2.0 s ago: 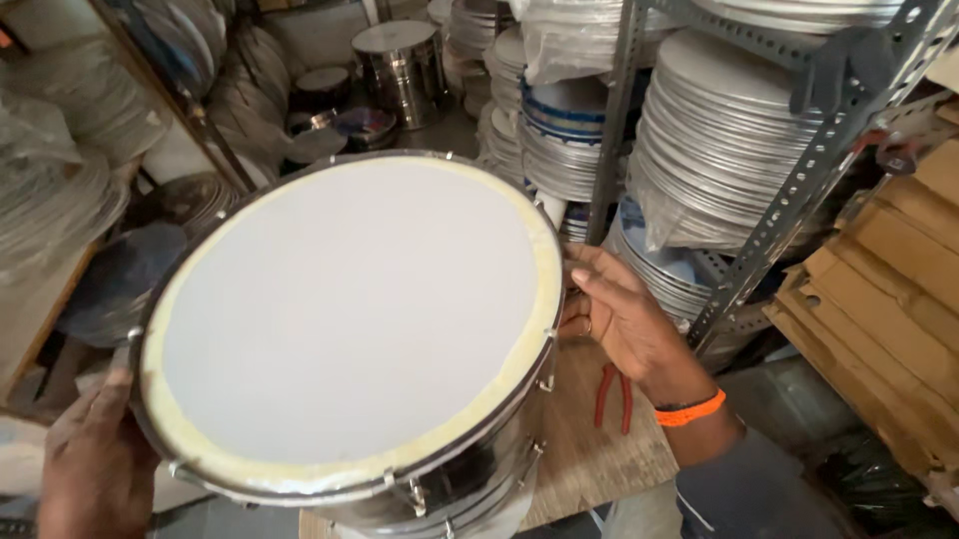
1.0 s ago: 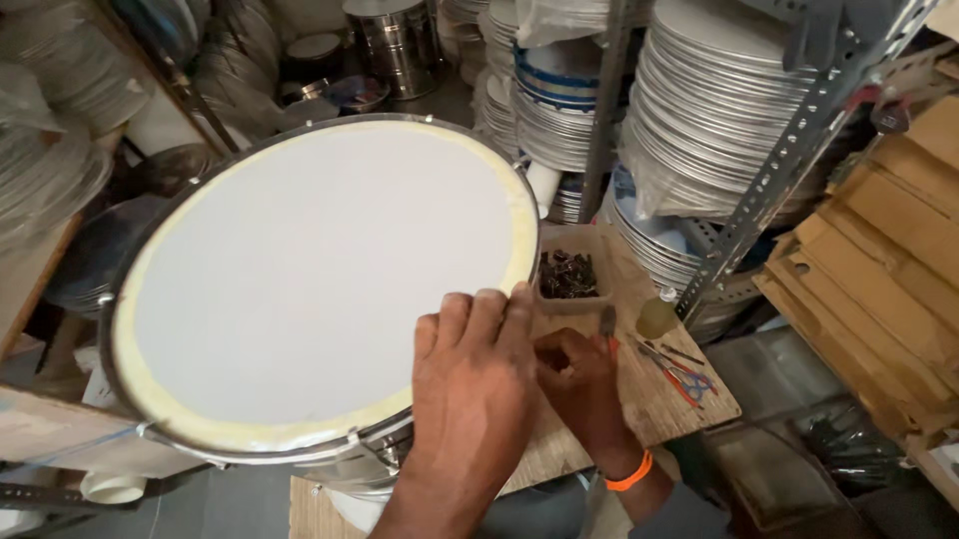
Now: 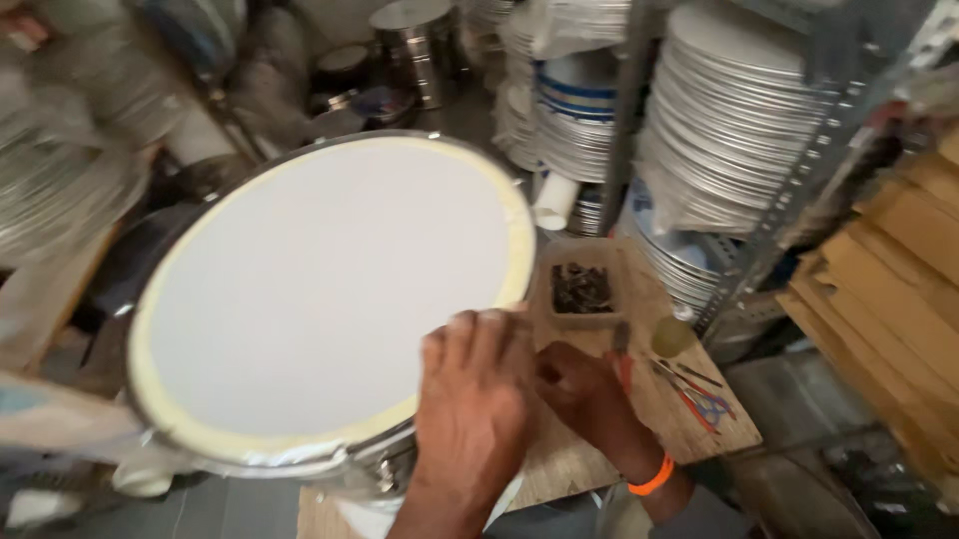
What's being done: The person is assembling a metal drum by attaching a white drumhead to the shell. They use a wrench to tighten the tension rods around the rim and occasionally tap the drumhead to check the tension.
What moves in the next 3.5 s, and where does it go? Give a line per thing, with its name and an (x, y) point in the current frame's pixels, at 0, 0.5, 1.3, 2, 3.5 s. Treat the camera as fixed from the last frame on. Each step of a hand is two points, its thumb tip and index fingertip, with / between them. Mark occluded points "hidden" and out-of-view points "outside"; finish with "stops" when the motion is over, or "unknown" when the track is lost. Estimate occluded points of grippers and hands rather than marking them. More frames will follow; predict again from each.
steel drum with white drumhead: (333, 314) (355, 316) (338, 306) (335, 321) (342, 340)
left hand: (517, 367)/(521, 318) (305, 476)/(300, 433) (452, 395)/(451, 348) (600, 326)/(584, 239) (592, 354)/(576, 269)
right hand: (534, 378)/(540, 368) (505, 458)/(523, 390) (536, 349)/(531, 301) (482, 409)/(505, 387) (537, 412)/(524, 396)

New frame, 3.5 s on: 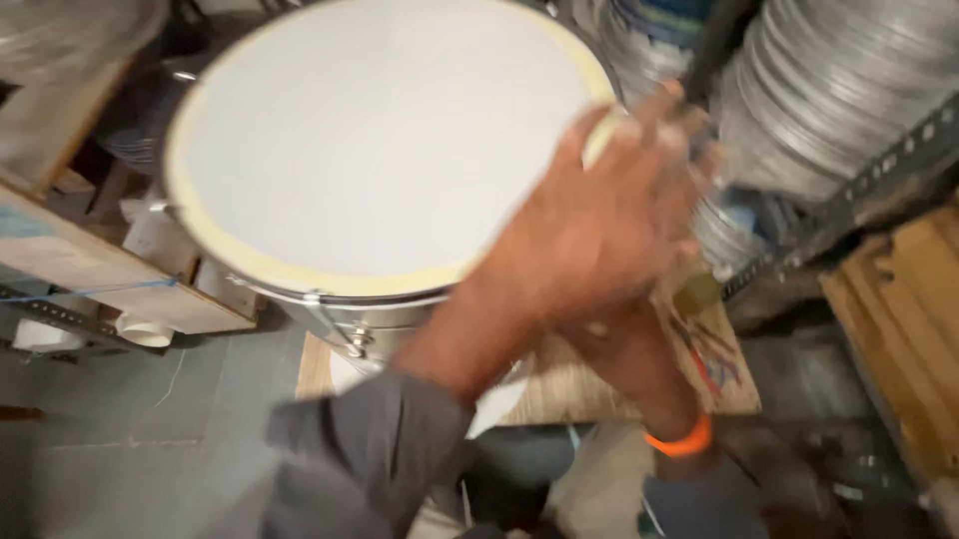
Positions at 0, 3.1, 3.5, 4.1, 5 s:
steel drum with white drumhead: (393, 187) (434, 225) (376, 245) (270, 303) (298, 278)
left hand: (689, 258)/(708, 149) (380, 343)/(359, 329) (393, 340)/(372, 332) (308, 375)/(294, 355) (289, 291)/(282, 282)

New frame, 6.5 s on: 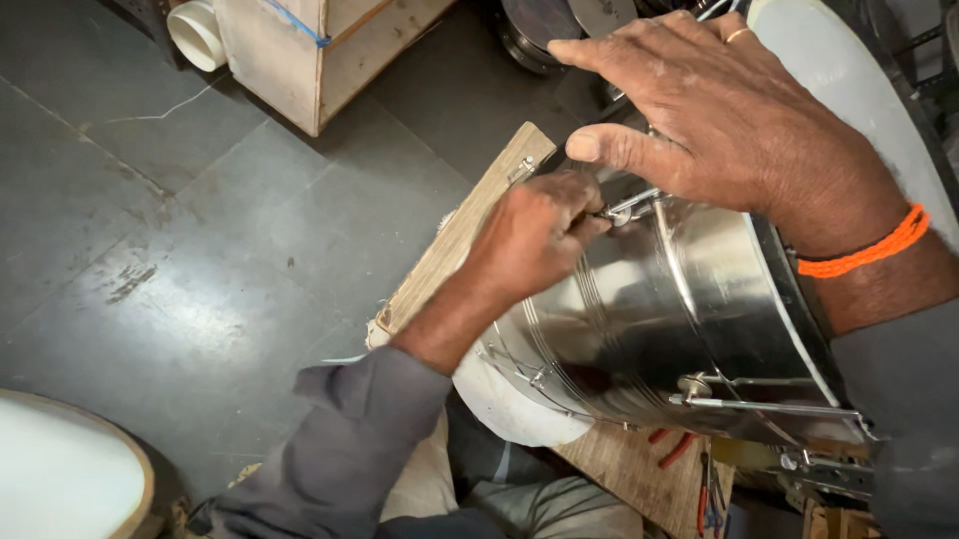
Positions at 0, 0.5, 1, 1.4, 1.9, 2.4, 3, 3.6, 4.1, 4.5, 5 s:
steel drum with white drumhead: (704, 258) (708, 254) (715, 258) (716, 252) (696, 198) (705, 249) (865, 259) (904, 249) (882, 251) (956, 248) (914, 250)
left hand: (602, 227)/(594, 207) (597, 225)/(596, 209) (604, 230)/(603, 208) (603, 229)/(605, 213) (603, 219)/(594, 196) (597, 222)/(593, 203) (669, 274)/(752, 194) (624, 189)/(633, 149) (652, 173)/(652, 165) (707, 258)/(705, 243) (797, 422)/(820, 409)
right hand: (573, 161)/(571, 46) (576, 152)/(577, 42) (612, 129)/(579, 44) (620, 87)/(573, 79) (633, 32)/(569, 40) (576, 61)/(550, 42) outside (813, 379)/(818, 356) (735, 392)/(741, 361) (843, 402)/(845, 352) (856, 340)/(841, 325)

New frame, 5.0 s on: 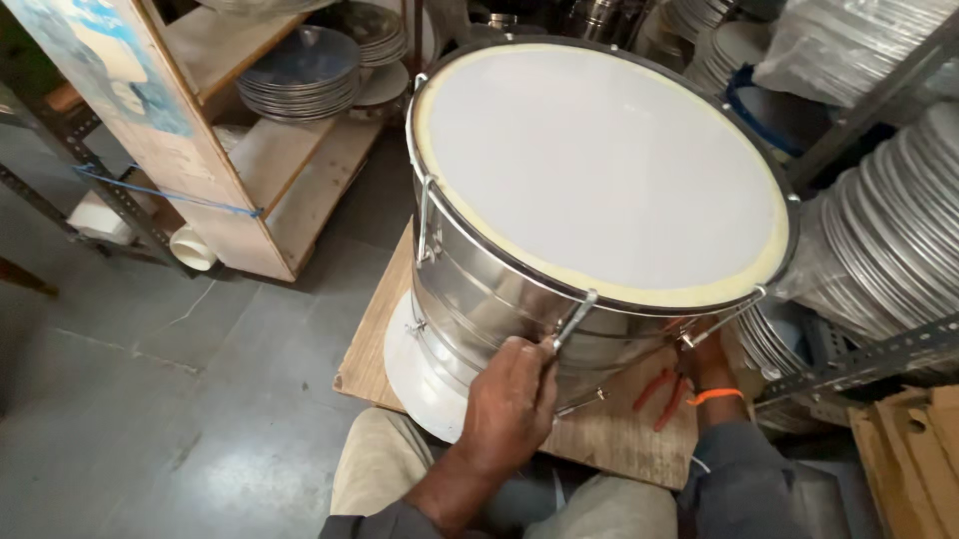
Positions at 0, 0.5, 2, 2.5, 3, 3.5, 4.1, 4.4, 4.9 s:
steel drum with white drumhead: (592, 225) (570, 229) (491, 266) (469, 256) (466, 255) (467, 254) (464, 256) (467, 255) (522, 245)
left hand: (552, 368)/(551, 351) (447, 353)/(431, 324) (435, 320)/(426, 310) (418, 325)/(408, 300) (424, 319)/(410, 303) (427, 323)/(415, 309) (424, 328)/(406, 302) (427, 322)/(416, 310) (419, 316)/(415, 288)
right hand: (688, 300)/(689, 294) (791, 317)/(797, 301) (310, 192)/(308, 135) (275, 219)/(281, 163) (284, 232)/(285, 170) (289, 236)/(287, 172) (295, 239)/(295, 175) (293, 241)/(293, 176) (335, 270)/(306, 196)

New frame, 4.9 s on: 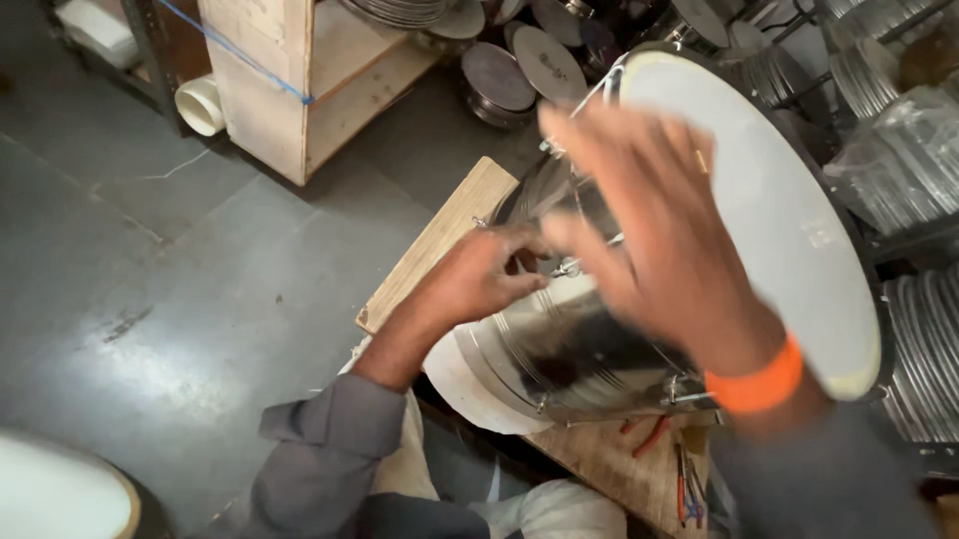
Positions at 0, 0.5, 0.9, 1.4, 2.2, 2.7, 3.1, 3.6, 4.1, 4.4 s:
steel drum with white drumhead: (667, 247) (689, 243) (704, 248) (700, 242) (732, 251) (718, 241) (717, 235) (692, 209) (700, 206) (714, 210)
left hand: (547, 282)/(549, 252) (570, 257)/(570, 235) (607, 287)/(604, 278) (713, 420)/(737, 380) (687, 302)/(712, 274) (693, 301)/(718, 270) (694, 305)/(712, 276) (753, 354)/(771, 331) (803, 356)/(793, 336) (803, 355)/(788, 334)
right hand: (563, 223)/(571, 131) (613, 437)/(655, 403) (646, 414)/(703, 374) (715, 350)/(729, 344) (701, 323)/(745, 317) (717, 315)/(747, 323) (696, 329)/(732, 323) (664, 401)/(680, 395) (658, 375)/(673, 383) (663, 372)/(671, 379)

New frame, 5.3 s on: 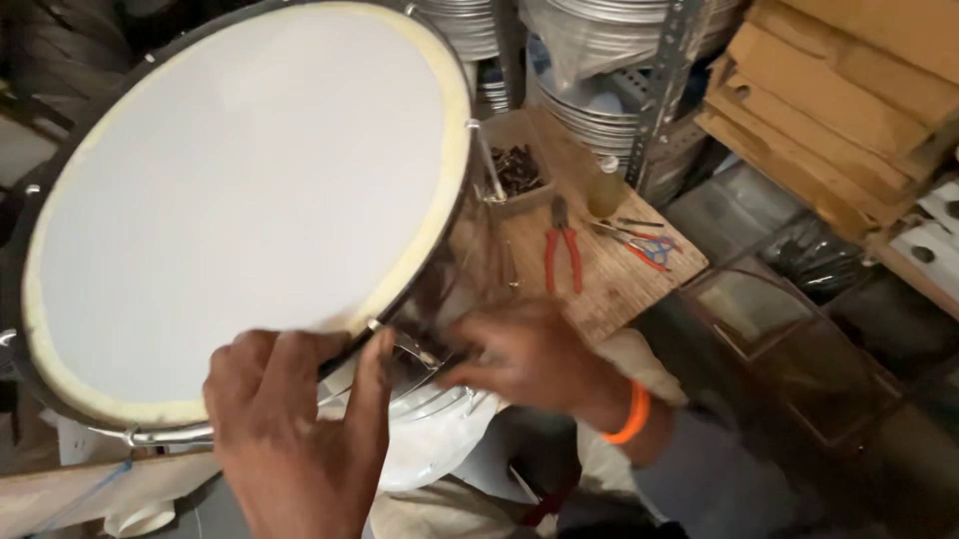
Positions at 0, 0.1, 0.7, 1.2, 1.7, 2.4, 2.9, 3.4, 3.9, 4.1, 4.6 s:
steel drum with white drumhead: (262, 232) (247, 228) (228, 226) (199, 228) (194, 291) (210, 305) (170, 324) (173, 329) (164, 337) (159, 343) (156, 350)
left hand: (378, 328)/(340, 341) (357, 348)/(323, 351) (342, 346)/(316, 354) (325, 361)/(304, 351) outside (248, 461)/(217, 454) (121, 454)/(80, 441) (142, 442)/(84, 456) (149, 439)/(85, 445) (147, 440)/(81, 445) (129, 452)/(72, 449)
right hand: (443, 374)/(458, 338) (483, 312)/(497, 274) (216, 187)/(224, 112) (718, 64)/(663, 12) (448, 198)/(476, 181) (154, 466)/(142, 444) (157, 433)/(147, 426) (171, 429)/(149, 414) (178, 431)/(111, 414) (172, 442)/(90, 440) (166, 437)/(103, 448)

